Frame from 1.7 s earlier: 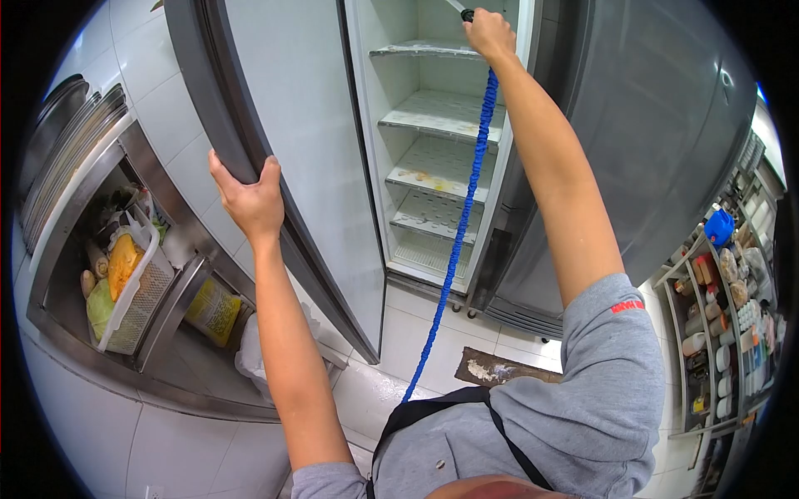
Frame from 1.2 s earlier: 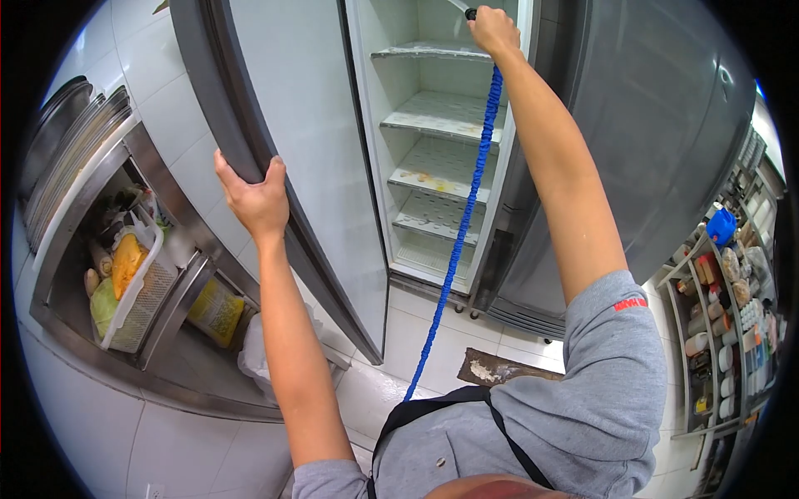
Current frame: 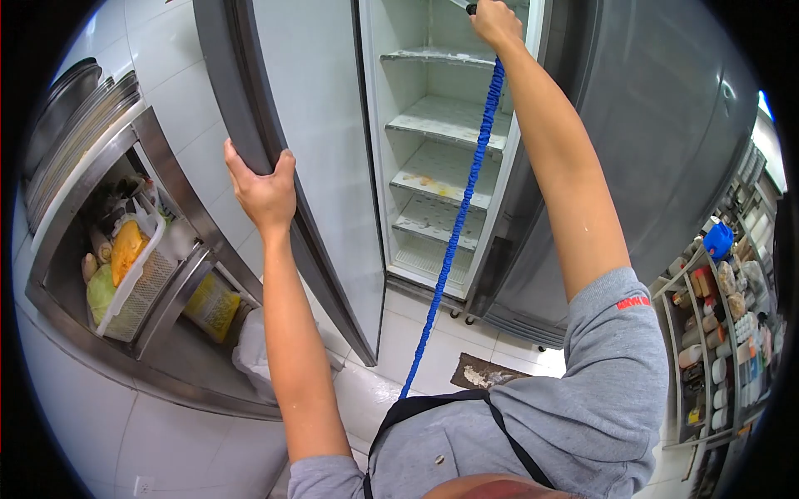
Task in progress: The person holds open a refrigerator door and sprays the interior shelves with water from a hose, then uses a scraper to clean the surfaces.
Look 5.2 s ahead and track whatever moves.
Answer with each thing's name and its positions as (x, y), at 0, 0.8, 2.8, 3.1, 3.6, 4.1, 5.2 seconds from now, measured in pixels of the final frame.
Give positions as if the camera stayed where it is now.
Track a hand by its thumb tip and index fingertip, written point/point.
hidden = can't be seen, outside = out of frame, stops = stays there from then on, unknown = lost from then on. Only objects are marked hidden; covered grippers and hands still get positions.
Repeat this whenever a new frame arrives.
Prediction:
blue hose with black spray nozzle: (467, 200) (475, 195) (467, 196) (467, 197) (467, 197) (473, 201) (481, 207)
right hand: (480, 12)/(480, 13) (475, 21)/(482, 18) (465, 23)/(474, 23) (464, 24)/(473, 23) (462, 24)/(472, 24) (489, 29)/(491, 29) (503, 34)/(505, 34)

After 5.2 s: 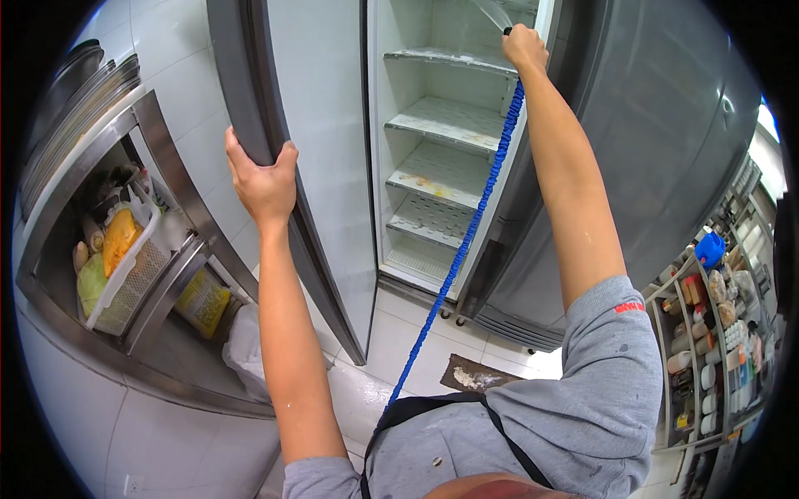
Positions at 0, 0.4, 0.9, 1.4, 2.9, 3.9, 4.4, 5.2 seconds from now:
right hand: (511, 39)/(513, 39) (504, 37)/(511, 38) (497, 38)/(505, 39) (497, 44)/(505, 46) (502, 46)/(508, 48) (506, 43)/(515, 46) (505, 43)/(514, 45) (493, 47)/(504, 48)

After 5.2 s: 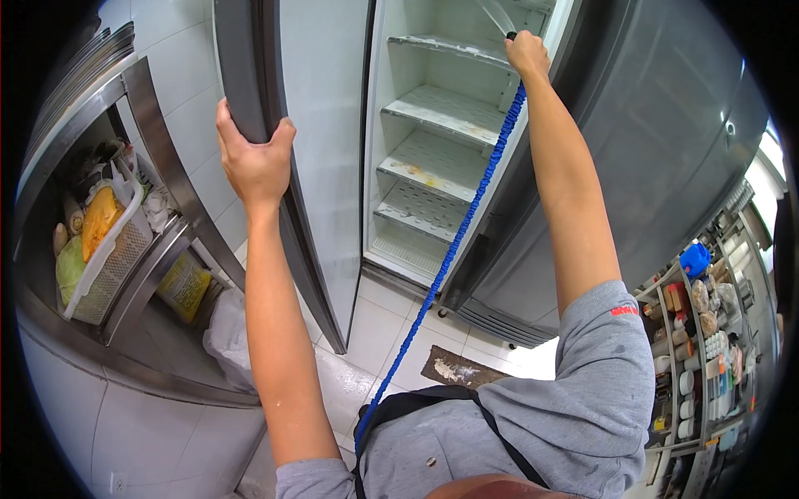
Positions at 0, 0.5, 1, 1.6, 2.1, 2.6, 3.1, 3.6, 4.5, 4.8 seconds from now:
blue hose with black spray nozzle: (473, 208) (470, 209) (470, 213) (469, 212) (465, 213) (510, 205) (504, 197) (499, 190) stops
right hand: (506, 41)/(516, 44) (503, 41)/(514, 44) (517, 44)/(525, 49) (525, 40)/(521, 55) (524, 35)/(524, 54) (563, 9)/(571, 12) outside outside stops

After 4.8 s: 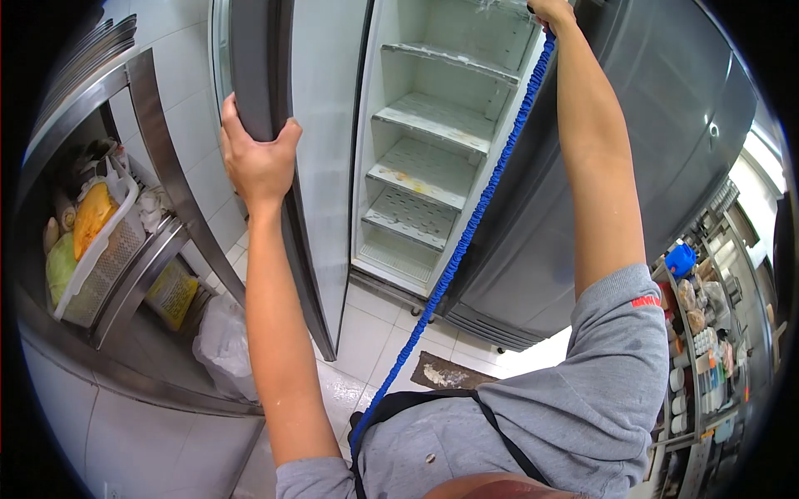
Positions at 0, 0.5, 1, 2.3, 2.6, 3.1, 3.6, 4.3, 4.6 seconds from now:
blue hose with black spray nozzle: (487, 193) (473, 195) (482, 191) (464, 195) (471, 193) (462, 193) (461, 190) (480, 207) (455, 209)
right hand: (538, 7)/(542, 11) (522, 6)/(527, 12) (514, 3)/(520, 17) (501, 4)/(517, 22) (499, 4)/(512, 22) (501, 8)/(511, 16) (493, 7)/(500, 12) (505, 28)/(511, 47) (519, 38)/(515, 49)

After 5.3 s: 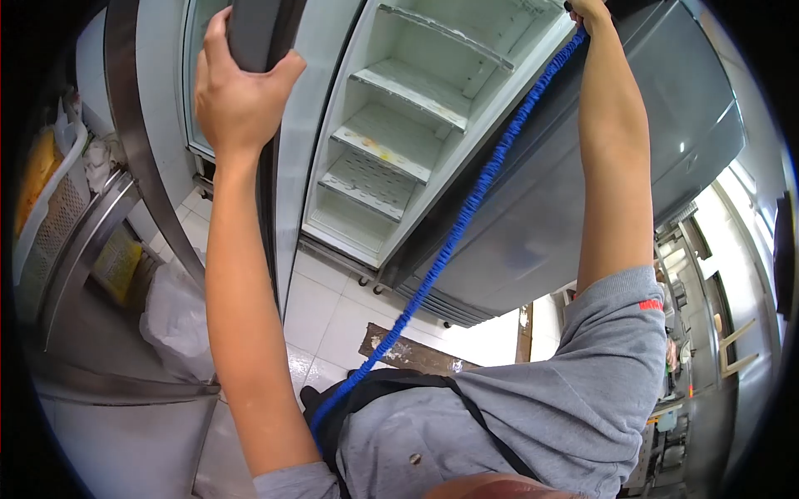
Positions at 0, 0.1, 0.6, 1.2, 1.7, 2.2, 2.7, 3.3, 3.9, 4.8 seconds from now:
blue hose with black spray nozzle: (481, 190) (449, 190) (493, 199) (473, 201) (433, 202) (472, 203) (430, 208) (415, 211) (431, 209) (431, 209)
grey-framed refrigerator door: (277, 119) (272, 123) (266, 152) (263, 154) (264, 153) (266, 151) (266, 145) (264, 141) (268, 137) (268, 135)
right hand: (566, 4)/(569, 10) (563, 2)/(567, 9) outside/(560, 9) outside/(554, 3) outside/(555, 5) (549, 2)/(553, 14) (534, 26)/(529, 34) (530, 29)/(518, 38) (537, 28)/(524, 39) (538, 30)/(528, 40)

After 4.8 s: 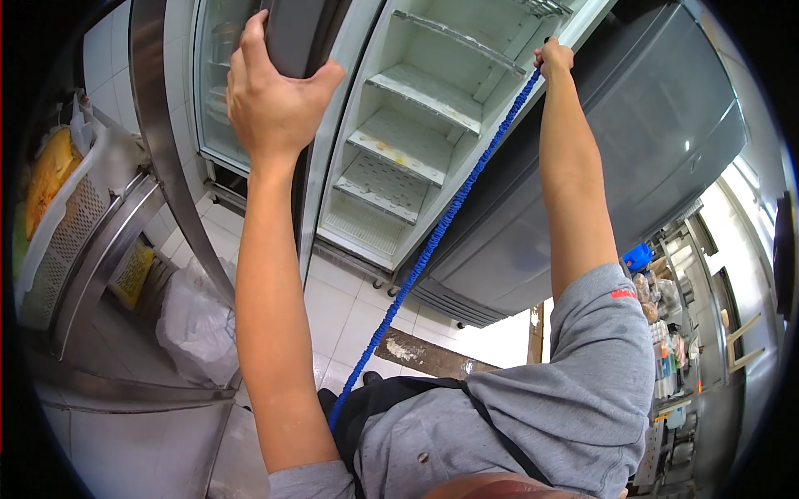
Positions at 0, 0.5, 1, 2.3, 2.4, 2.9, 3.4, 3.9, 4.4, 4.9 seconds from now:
blue hose with black spray nozzle: (451, 212) (448, 212) (455, 198) (463, 188) (463, 187) (478, 189) (473, 191) (476, 195) (486, 200) (467, 196)
grey-framed refrigerator door: (310, 140) (314, 132) (333, 90) (371, 84) (370, 83) (368, 77) stops
left hand: (323, 60)/(267, 13) (328, 63)/(267, 13) (319, 64)/(261, 17) (345, 66)/(279, 22) (342, 66)/(277, 21) stops
right hand: (550, 38)/(540, 47) (540, 48)/(536, 64) (508, 34)/(513, 54) (533, 41)/(539, 38) (533, 42)/(538, 39) (528, 40)/(534, 38) (544, 45)/(544, 42) (553, 56)/(551, 53) (551, 59)/(550, 57) (534, 53)/(539, 54)

